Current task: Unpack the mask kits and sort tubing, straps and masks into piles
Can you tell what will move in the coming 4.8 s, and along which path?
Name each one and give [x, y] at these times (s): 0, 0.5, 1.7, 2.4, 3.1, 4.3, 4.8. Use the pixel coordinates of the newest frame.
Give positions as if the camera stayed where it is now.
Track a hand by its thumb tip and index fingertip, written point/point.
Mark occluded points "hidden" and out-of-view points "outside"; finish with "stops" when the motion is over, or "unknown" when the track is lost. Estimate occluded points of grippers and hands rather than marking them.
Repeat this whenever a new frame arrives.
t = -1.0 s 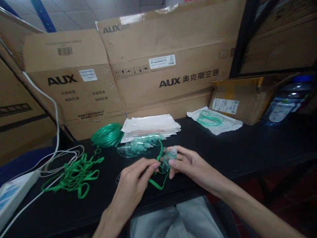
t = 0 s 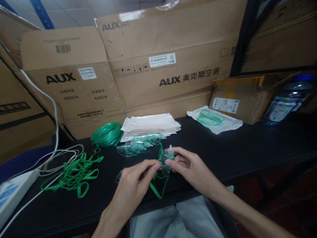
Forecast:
clear oxygen mask with green strap: [166, 161] [159, 160] [153, 169] [155, 156] [171, 154] [166, 160] [166, 160]
left hand: [157, 168]/[161, 168] [156, 168]/[162, 167] [154, 170]/[152, 165] [151, 165]/[156, 164] [158, 172]/[168, 164] [118, 129]/[115, 129] [108, 113]/[106, 114]
right hand: [165, 162]/[166, 158] [165, 170]/[163, 166] [175, 156]/[177, 162] [171, 167]/[162, 162] [170, 157]/[171, 144] [166, 164]/[163, 155] [166, 166]/[162, 158]

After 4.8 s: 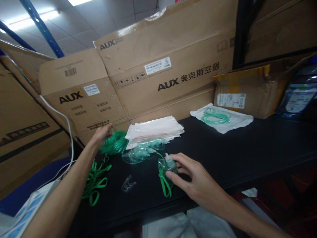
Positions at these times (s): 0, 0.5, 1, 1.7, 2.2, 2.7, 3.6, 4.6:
clear oxygen mask with green strap: [167, 167] [167, 167] [168, 167] [195, 141] [206, 141] [205, 145] [191, 207] hidden
coiled green oxygen tube: [113, 137] [95, 122] [73, 96] [65, 83] [149, 171] [160, 180] [158, 185] [169, 179]
left hand: [113, 123]/[112, 124] [88, 105]/[92, 109] [61, 78]/[69, 75] [92, 62]/[96, 50] [180, 176]/[180, 170] [162, 199]/[166, 184] [148, 172]/[153, 170] [152, 178]/[160, 176]
right hand: [167, 173]/[164, 165] [167, 173]/[164, 165] [167, 174]/[165, 165] [197, 142]/[194, 139] [207, 133]/[204, 136] [193, 147]/[197, 138] [198, 214]/[172, 200] unknown

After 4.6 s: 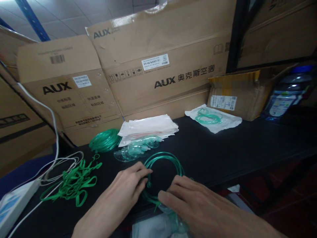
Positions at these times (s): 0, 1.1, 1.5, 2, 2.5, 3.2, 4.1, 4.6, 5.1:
clear oxygen mask with green strap: hidden [180, 188] [187, 176] [174, 165] [173, 167] [172, 169] [171, 173] stops
coiled green oxygen tube: [162, 177] [157, 171] [157, 170] [167, 177] [161, 174] [159, 175] [160, 179] stops
left hand: [146, 176]/[154, 174] [160, 189]/[161, 189] [166, 195]/[171, 183] [159, 197]/[169, 190] [153, 173]/[155, 171] [150, 173]/[156, 171] [151, 175]/[157, 176] [151, 175]/[155, 179] [151, 175]/[153, 180]

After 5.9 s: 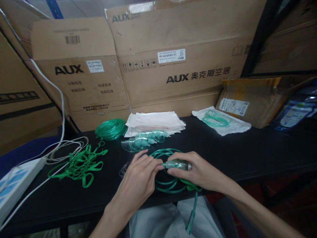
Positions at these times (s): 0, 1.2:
clear oxygen mask with green strap: [180, 166] [180, 159]
left hand: [158, 164]/[164, 165] [165, 191]/[166, 174]
right hand: [167, 172]/[167, 170] [183, 170]/[170, 169]

